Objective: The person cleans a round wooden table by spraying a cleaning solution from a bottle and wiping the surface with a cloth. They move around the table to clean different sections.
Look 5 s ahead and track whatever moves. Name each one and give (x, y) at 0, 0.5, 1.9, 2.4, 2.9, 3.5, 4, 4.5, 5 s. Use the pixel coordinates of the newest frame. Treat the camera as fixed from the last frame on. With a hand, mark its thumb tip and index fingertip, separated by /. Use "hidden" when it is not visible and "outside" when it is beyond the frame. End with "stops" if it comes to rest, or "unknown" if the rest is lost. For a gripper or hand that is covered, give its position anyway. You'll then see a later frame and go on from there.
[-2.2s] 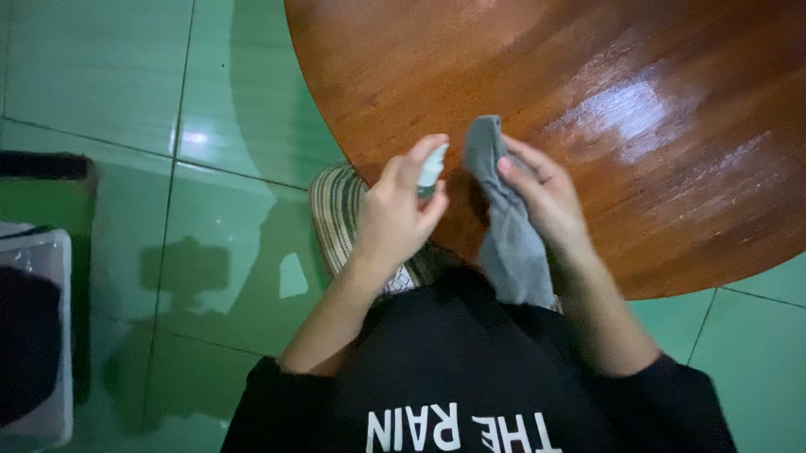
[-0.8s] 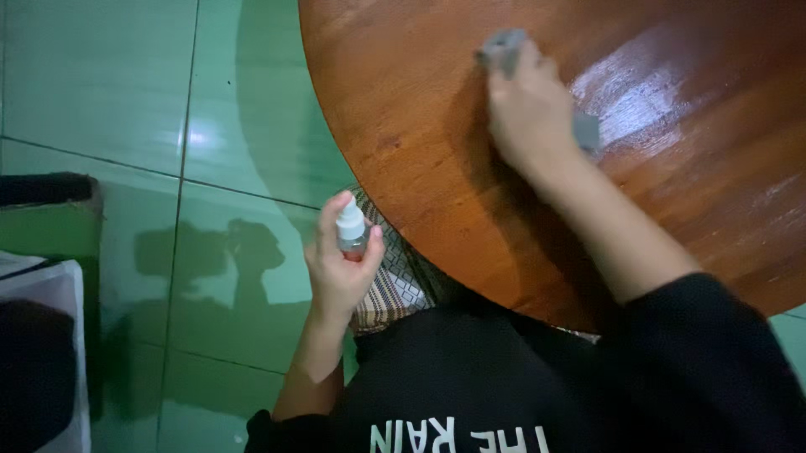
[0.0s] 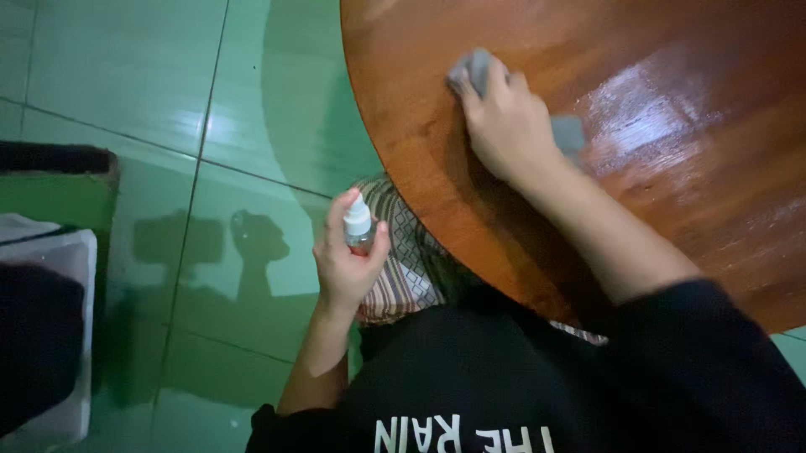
small clear spray bottle with white cap: (359, 226) (381, 225) (366, 221) (366, 223) (393, 219) (398, 213) (400, 219) (415, 212) (426, 211)
gray cleaning cloth: (501, 98) (465, 124) (431, 136) (463, 141) (535, 70) (544, 109) (597, 83) (614, 72) (617, 120)
left hand: (385, 223)/(355, 188) (403, 222)/(375, 190) (388, 217)/(357, 188) (391, 218)/(362, 188) (416, 214)/(390, 183) (421, 214)/(398, 177) (426, 218)/(404, 182) (438, 212)/(417, 175) (449, 211)/(430, 173)
right hand: (467, 120)/(458, 82) (435, 136)/(435, 110) (400, 141)/(394, 118) (431, 144)/(428, 121) (494, 72)/(502, 44) (522, 97)/(520, 62) (556, 61)/(569, 40) (586, 66)/(597, 43) (599, 122)/(588, 80)

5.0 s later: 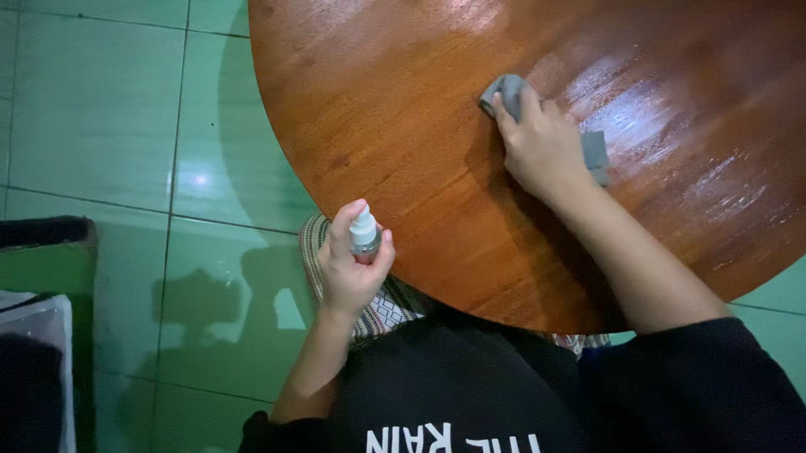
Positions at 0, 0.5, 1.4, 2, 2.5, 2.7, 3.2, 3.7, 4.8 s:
small clear spray bottle with white cap: (364, 237) (389, 213) (425, 195) (377, 244) (368, 242) (364, 234) (356, 236) (361, 243) (361, 236)
gray cleaning cloth: (535, 123) (495, 163) (498, 216) (514, 117) (489, 77) (422, 145) (414, 121) (386, 90) (456, 149)
left hand: (389, 232)/(359, 201) (412, 213)/(382, 172) (443, 197)/(420, 160) (399, 238)/(370, 210) (392, 237)/(363, 208) (385, 232)/(353, 204) stops
right hand: (520, 127)/(502, 91) (484, 155)/(462, 134) (484, 162)/(463, 147) (485, 122)/(475, 98) (450, 73)/(444, 53) (402, 149)/(389, 120) (383, 129)/(372, 104) (352, 116)/(349, 104) (435, 156)/(417, 130)

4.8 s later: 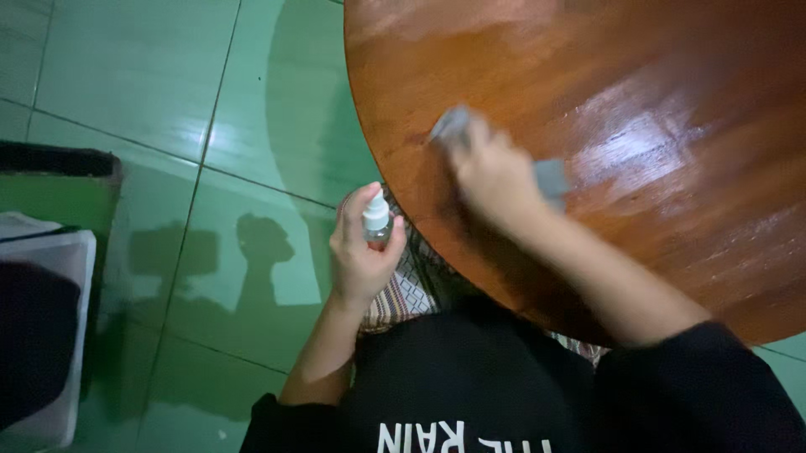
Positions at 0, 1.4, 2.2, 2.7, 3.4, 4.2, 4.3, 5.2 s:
small clear spray bottle with white cap: (377, 220) (389, 231) (402, 235) (410, 230) (415, 129) (423, 54) (417, 66) (415, 107)
gray cleaning cloth: (489, 151) (509, 53) (565, 67) (557, 112) (601, 71) (523, 134) (519, 137) (511, 157)
left hand: (399, 219)/(372, 186) (413, 229)/(387, 194) (425, 236)/(403, 199) (432, 230)/(412, 192) (439, 133)/(419, 84) (445, 65)/(438, 12) (434, 77)/(426, 28) (432, 117)/(426, 74)
right hand: (465, 153)/(453, 124) (470, 40)/(480, 17) (528, 40)/(538, 32) (536, 96)/(544, 67) (572, 31)/(573, 10) (501, 133)/(510, 93) (499, 137)/(508, 97) (499, 150)/(508, 113)

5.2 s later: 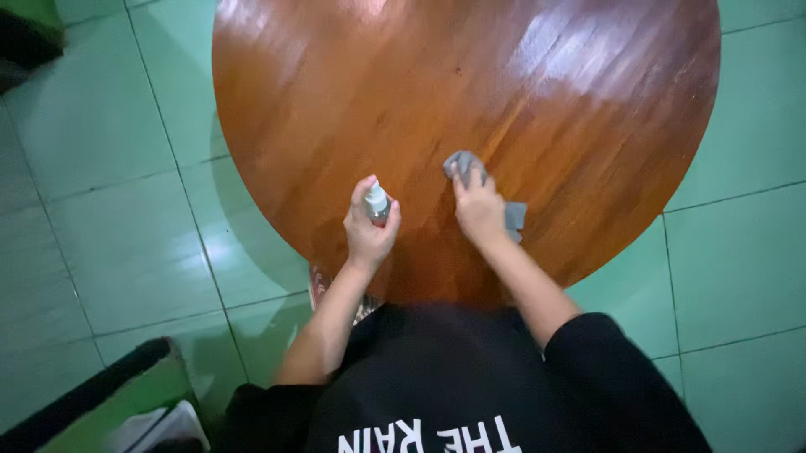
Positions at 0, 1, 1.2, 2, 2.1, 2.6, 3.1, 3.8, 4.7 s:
small clear spray bottle with white cap: (377, 205) (386, 208) (411, 212) (447, 172) (446, 169) (455, 159) (454, 155) (363, 246) (338, 261)
gray cleaning cloth: (482, 190) (524, 202) (560, 167) (536, 168) (565, 153) (521, 168) (508, 178) (471, 155) (419, 137)
left hand: (395, 203)/(371, 178) (405, 207)/(383, 180) (428, 213)/(408, 184) (465, 173)/(443, 140) (464, 170)/(442, 137) (474, 159)/(452, 122) (471, 159)/(450, 124) (382, 240)/(350, 222) (356, 251)/(322, 236)
right hand: (469, 189)/(459, 157) (510, 200)/(504, 167) (549, 158)/(550, 128) (517, 168)/(507, 136) (540, 147)/(536, 114) (507, 147)/(499, 130) (513, 132)/(497, 119) (455, 161)/(442, 128) (398, 149)/(384, 123)

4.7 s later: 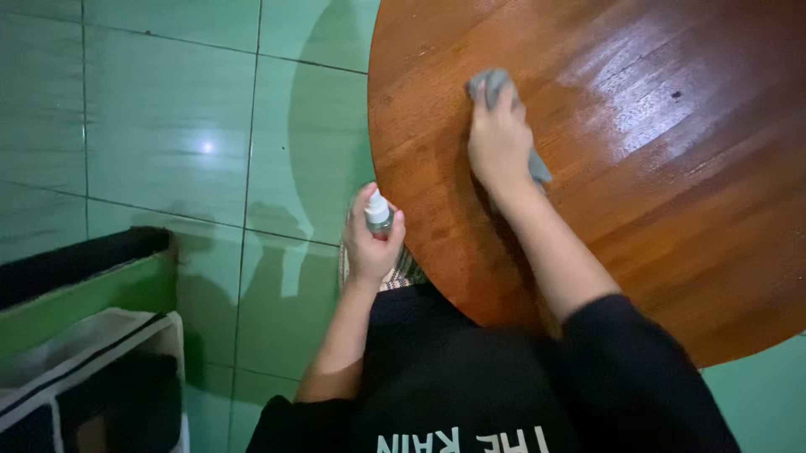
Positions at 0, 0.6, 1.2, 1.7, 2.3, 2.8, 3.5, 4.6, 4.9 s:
small clear spray bottle with white cap: (378, 215) (370, 216) (363, 216) (359, 217) (363, 216) (363, 214) (380, 214) (430, 210) (438, 200)
gray cleaning cloth: (504, 120) (440, 125) (440, 157) (451, 109) (417, 74) (411, 86) (507, 105) (525, 150) (544, 111)
left hand: (398, 211)/(374, 183) (389, 212)/(362, 186) (383, 211)/(354, 187) (381, 211)/(349, 187) (382, 210)/(353, 186) (385, 210)/(355, 183) (402, 209)/(375, 182) (449, 210)/(429, 178) (459, 200)/(440, 167)
right hand: (476, 124)/(474, 89) (421, 133)/(415, 108) (420, 154)/(405, 125) (431, 110)/(414, 78) (392, 76)/(389, 49) (384, 84)/(385, 56) (476, 82)/(489, 70) (509, 130)/(525, 104) (529, 98)/(539, 72)

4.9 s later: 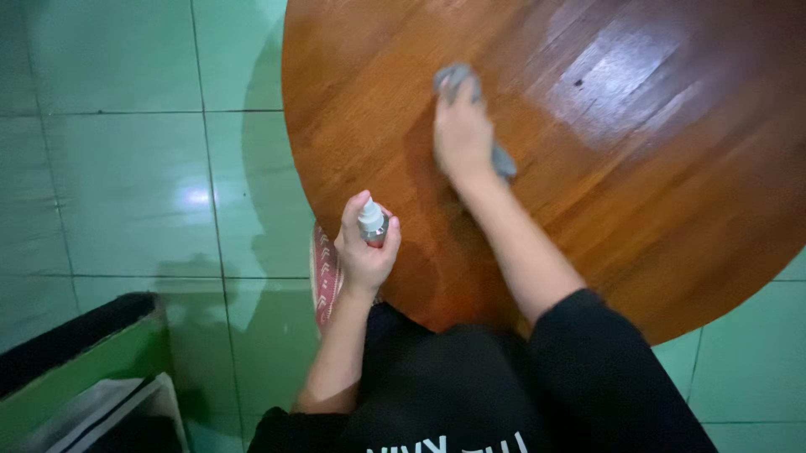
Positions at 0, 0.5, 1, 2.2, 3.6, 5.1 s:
small clear spray bottle with white cap: (371, 223) (397, 194) (429, 168) (471, 160) (403, 190) (391, 185)
gray cleaning cloth: (471, 116) (487, 127) (510, 143) (558, 177) (586, 141) (496, 67)
left hand: (394, 218)/(364, 192) (420, 191)/(395, 159) (449, 173)/(428, 131) (487, 167)/(475, 127) (426, 191)/(403, 155) (414, 183)/(385, 152)
right hand: (454, 106)/(458, 81) (469, 111)/(474, 85) (495, 139)/(488, 114) (566, 135)/(564, 119) (569, 107)/(581, 88) (470, 63)/(480, 38)

